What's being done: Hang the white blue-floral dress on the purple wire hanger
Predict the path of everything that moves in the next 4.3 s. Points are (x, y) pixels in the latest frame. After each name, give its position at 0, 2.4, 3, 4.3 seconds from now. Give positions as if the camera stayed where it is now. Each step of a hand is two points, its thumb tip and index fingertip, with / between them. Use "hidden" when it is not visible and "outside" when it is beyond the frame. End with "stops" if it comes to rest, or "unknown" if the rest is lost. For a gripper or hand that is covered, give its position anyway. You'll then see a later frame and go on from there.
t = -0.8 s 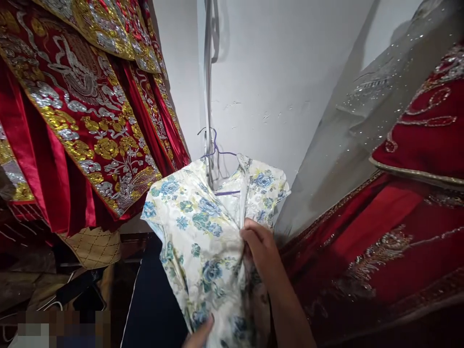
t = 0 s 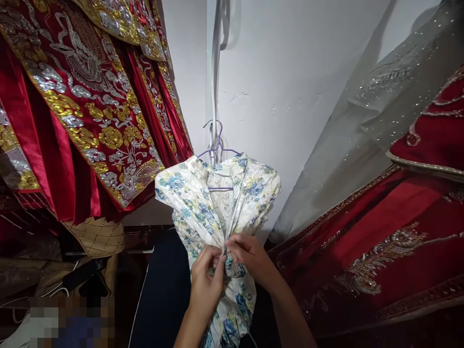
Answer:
white blue-floral dress: (218, 242) (224, 266) (225, 250) (214, 242)
purple wire hanger: (219, 166) (219, 166) (219, 166) (238, 166)
left hand: (225, 257)/(225, 264) (231, 212)/(233, 214) (207, 239)/(198, 243) (185, 176)/(185, 177)
right hand: (229, 242)/(234, 257) (241, 212)/(222, 217) (247, 173)/(239, 169) (247, 187)/(248, 192)

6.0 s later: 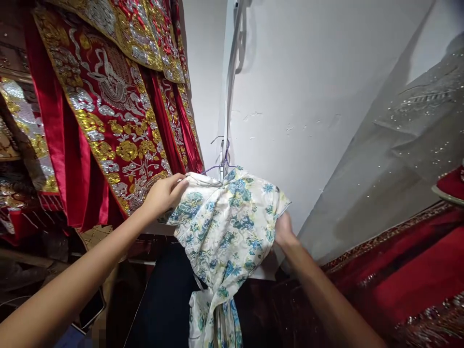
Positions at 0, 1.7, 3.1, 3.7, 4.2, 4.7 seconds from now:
white blue-floral dress: (221, 246) (207, 245) (201, 254) (211, 255) (206, 252) (209, 252)
left hand: (187, 182)/(187, 184) (165, 204)/(178, 200) (190, 273)/(186, 259) (213, 273)/(215, 280) (214, 277)/(213, 286) (216, 177)/(218, 180)

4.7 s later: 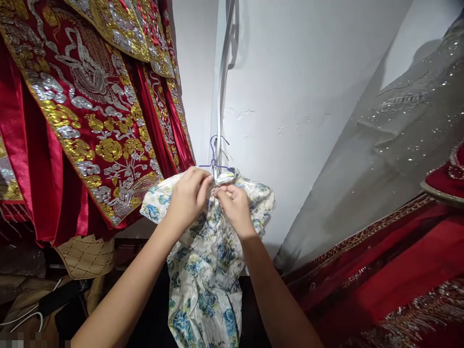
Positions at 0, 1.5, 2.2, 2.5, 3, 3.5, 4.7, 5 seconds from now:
white blue-floral dress: (207, 259) (218, 278) (200, 256) (221, 251) (235, 252) (220, 253) (212, 251) (201, 269)
purple wire hanger: (215, 168) (215, 168) (221, 183) (218, 176) (217, 167) (214, 171) (237, 173) (218, 189)
left hand: (211, 177)/(213, 180) (213, 255)/(211, 256) (176, 193)/(183, 187) (175, 185)/(185, 180) (176, 178)/(180, 178) (178, 184)/(179, 186) (189, 232)/(191, 222) (180, 260)/(183, 253)
right hand: (216, 192)/(217, 199) (227, 236)/(220, 234) (232, 216)/(226, 214) (255, 195)/(258, 178) (280, 179)/(274, 187) (282, 196)/(265, 191) (259, 200)/(263, 182) (241, 233)/(241, 201)

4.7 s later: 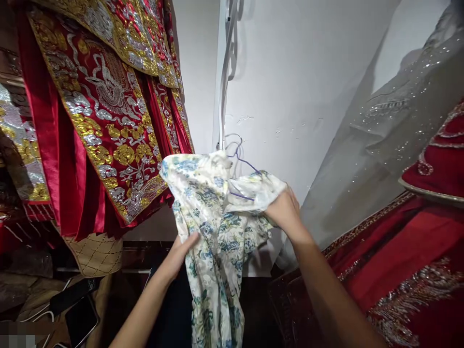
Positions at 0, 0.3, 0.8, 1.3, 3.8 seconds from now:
white blue-floral dress: (216, 246) (207, 263) (216, 265) (211, 259) (223, 307)
purple wire hanger: (238, 174) (222, 188) stops
left hand: (195, 229)/(196, 221) (187, 256)/(188, 251) (212, 276)/(202, 260) (224, 276)/(228, 273) (223, 265)/(227, 274)
right hand: (259, 199)/(262, 183) (243, 228)/(242, 199) (222, 265)/(223, 282) (230, 272)/(231, 287) unknown

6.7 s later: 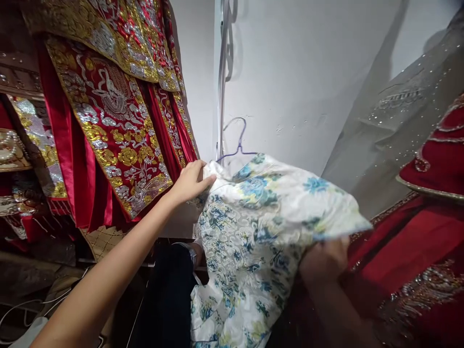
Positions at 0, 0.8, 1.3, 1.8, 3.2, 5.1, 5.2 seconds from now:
white blue-floral dress: (246, 249) (196, 254) (204, 262) (203, 260) (214, 259) (222, 291) (217, 280)
purple wire hanger: (238, 158) (188, 174) (215, 185) (211, 182) stops

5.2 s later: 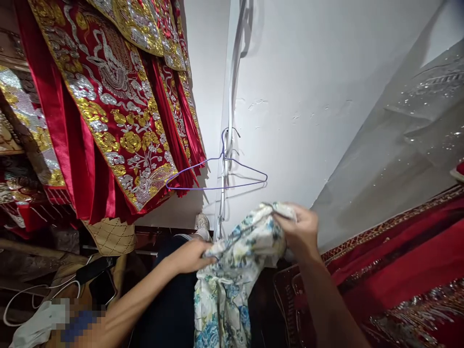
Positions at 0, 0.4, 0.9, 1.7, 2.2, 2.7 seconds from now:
white blue-floral dress: (228, 276) (210, 258) (223, 267) (236, 258) (232, 256) (224, 250)
purple wire hanger: (220, 174) (220, 174) (236, 181) (230, 169) (228, 169) (227, 167)
right hand: (266, 216)/(270, 220) (239, 193)/(234, 186) (260, 208)/(258, 205) (302, 185)/(318, 164) unknown

